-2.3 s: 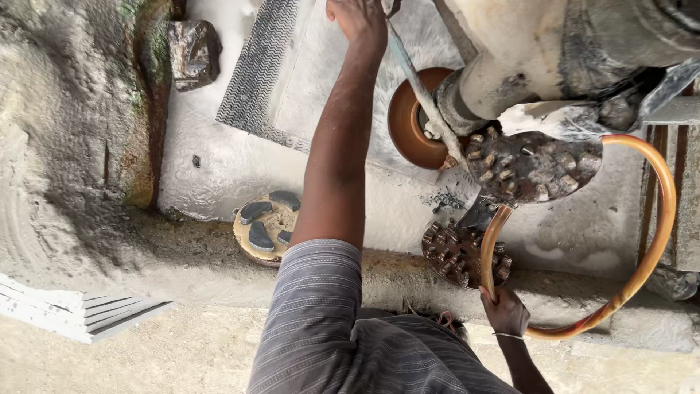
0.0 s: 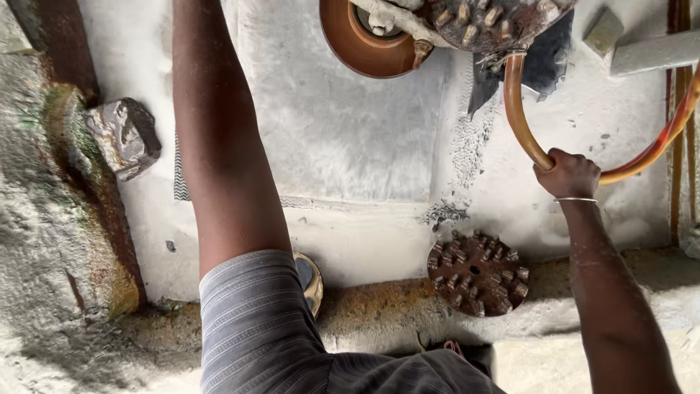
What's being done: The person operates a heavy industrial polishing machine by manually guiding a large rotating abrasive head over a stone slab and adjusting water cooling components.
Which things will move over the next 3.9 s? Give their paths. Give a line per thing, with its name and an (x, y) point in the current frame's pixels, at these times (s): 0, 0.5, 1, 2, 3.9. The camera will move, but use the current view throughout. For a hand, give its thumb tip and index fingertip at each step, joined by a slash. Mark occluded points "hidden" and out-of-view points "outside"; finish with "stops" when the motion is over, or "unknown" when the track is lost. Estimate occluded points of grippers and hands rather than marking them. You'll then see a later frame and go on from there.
polishing machine head with orange ring handle: (498, 16) (501, 2) (503, 10) (458, 163) outside
rust-brown grinding disc: (377, 24) (380, 8) (370, 33) (345, 136) outside
right hand: (541, 155)/(550, 170) (568, 135)/(573, 137) (542, 161)/(552, 179) (433, 317)/(450, 311) (485, 127)/(491, 134)

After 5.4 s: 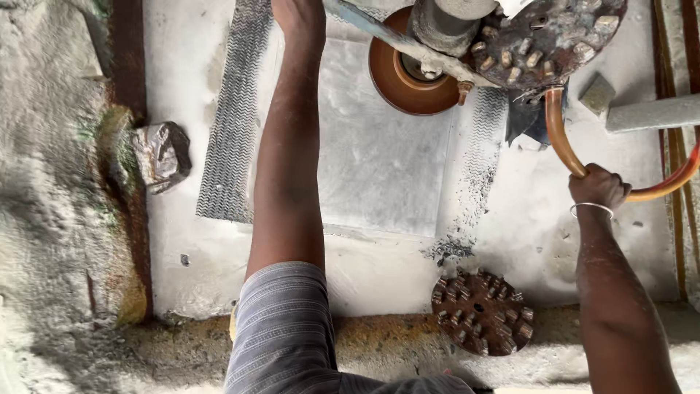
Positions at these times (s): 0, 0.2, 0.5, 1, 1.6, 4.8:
polishing machine head with orange ring handle: (547, 42) (555, 42) (562, 75) (550, 200) (519, 262) (565, 85)
rust-brown grinding disc: (421, 61) (426, 65) (432, 89) (433, 170) (415, 210) (442, 94)
right hand: (576, 172)/(580, 176) (581, 174)/(588, 178) (559, 212)/(576, 229) (507, 334)/(527, 327) (452, 391)/(473, 364) (595, 199)/(610, 201)

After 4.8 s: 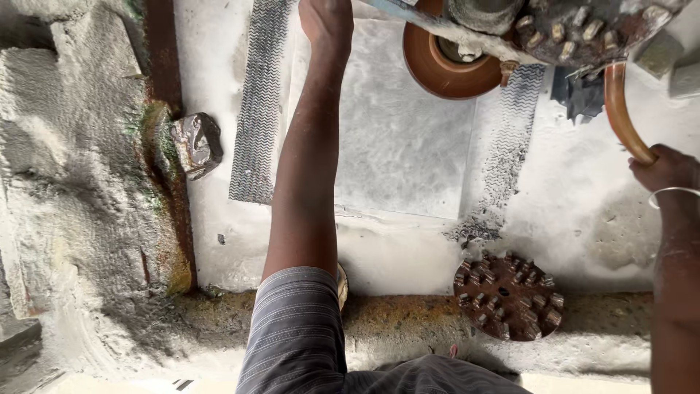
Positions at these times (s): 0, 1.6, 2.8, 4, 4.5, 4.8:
polishing machine head with orange ring handle: (591, 27) (533, 251) (491, 361) (398, 298) (428, 270) (393, 253)
rust-brown grinding disc: (459, 46) (429, 238) (485, 270) (430, 214) (443, 217) (453, 220)
dark brown studded grinding disc: (507, 297) (507, 297) (507, 297) (567, 337) (545, 230) (504, 211)
right hand: (626, 156)/(644, 158) (448, 383)/(459, 362) (630, 374)/(604, 371) (607, 339)/(589, 333) (547, 243)/(551, 225) (573, 279)/(573, 272)

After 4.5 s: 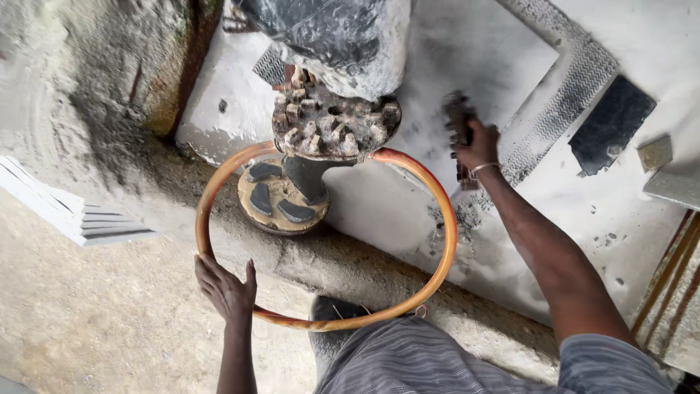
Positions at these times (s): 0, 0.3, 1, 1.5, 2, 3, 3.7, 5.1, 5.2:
polishing machine head with orange ring handle: (336, 123) (310, 95) (359, 98) (461, 110) (555, 69) (557, 27) (613, 10) outside outside
rust-brown grinding disc: (360, 67) (362, 60) (287, 96) (287, 96) (287, 96) (287, 96) (313, 37) outside outside
dark brown studded grinding disc: (462, 140) (418, 83) (418, 83) (418, 83) (429, 39) (437, 20) (470, 14) (549, 1) outside
left hand: (254, 266)/(210, 257) (298, 293)/(284, 302) (419, 332)/(406, 320) (480, 296)/(485, 267) outside unknown
right hand: (456, 149)/(465, 129) (451, 159)/(451, 148) (464, 316)/(470, 307) (515, 300)/(521, 282) (445, 252)/(468, 241) (459, 231)/(473, 229) (572, 255)/(582, 245) (508, 229)/(528, 215) (468, 244)/(483, 218)

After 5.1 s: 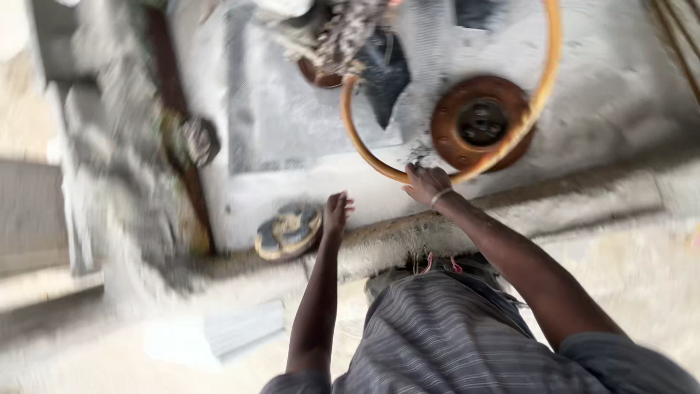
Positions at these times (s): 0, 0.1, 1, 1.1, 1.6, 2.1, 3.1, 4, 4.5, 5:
polishing machine head with orange ring handle: (350, 33) (347, 40) (286, 114) (276, 120) (285, 127) (294, 102) (302, 118) (291, 161) stops
dark brown studded grinding disc: (323, 66) (316, 70) hidden hidden hidden hidden hidden (295, 137) stops
left hand: (347, 188)/(349, 189) (347, 179)/(347, 183) (258, 184)/(233, 187) (241, 131)/(205, 128) (211, 69)/(201, 42) (216, 45)/(197, 12) (358, 135)/(349, 140) (358, 178)/(341, 170) (366, 171)/(354, 161) (401, 176)/(398, 185)
right hand: (405, 189)/(414, 172) (387, 215)/(388, 193) (415, 237)/(430, 228) (418, 234)/(428, 227) (454, 144)/(459, 138) (452, 112)/(456, 112) (468, 147)/(483, 131) (353, 105)/(358, 94) (428, 177)/(428, 172) (481, 149)/(486, 150)

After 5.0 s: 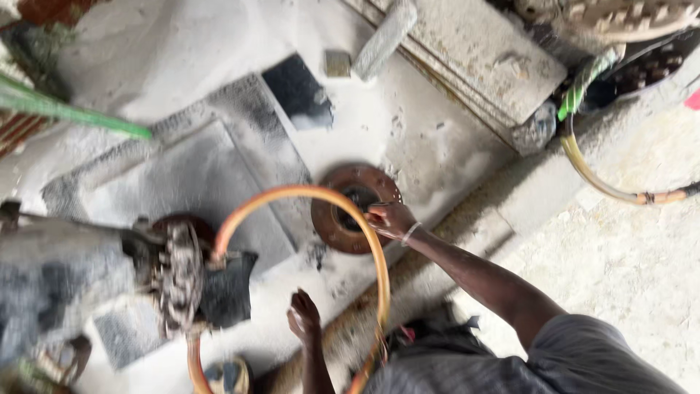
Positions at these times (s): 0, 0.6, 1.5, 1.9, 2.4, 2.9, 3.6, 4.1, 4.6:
polishing machine head with orange ring handle: (180, 276) (182, 270) (165, 222) (179, 197) (131, 258) (93, 252) (121, 192) (152, 209) (166, 269)
dark brown studded grinding disc: (184, 235) (200, 228) (153, 244) (134, 251) (105, 283) (80, 279) (96, 232) (107, 247) hidden
left hand: (298, 286)/(299, 296) (326, 318)/(320, 326) unknown
right hand: (368, 221)/(374, 219) (359, 226)/(377, 224) (345, 192)/(349, 181) (297, 237)/(298, 219) (238, 326)/(253, 312) (203, 307)/(231, 293) (201, 279)/(224, 259) (249, 309)/(257, 293) (326, 229)/(342, 211)

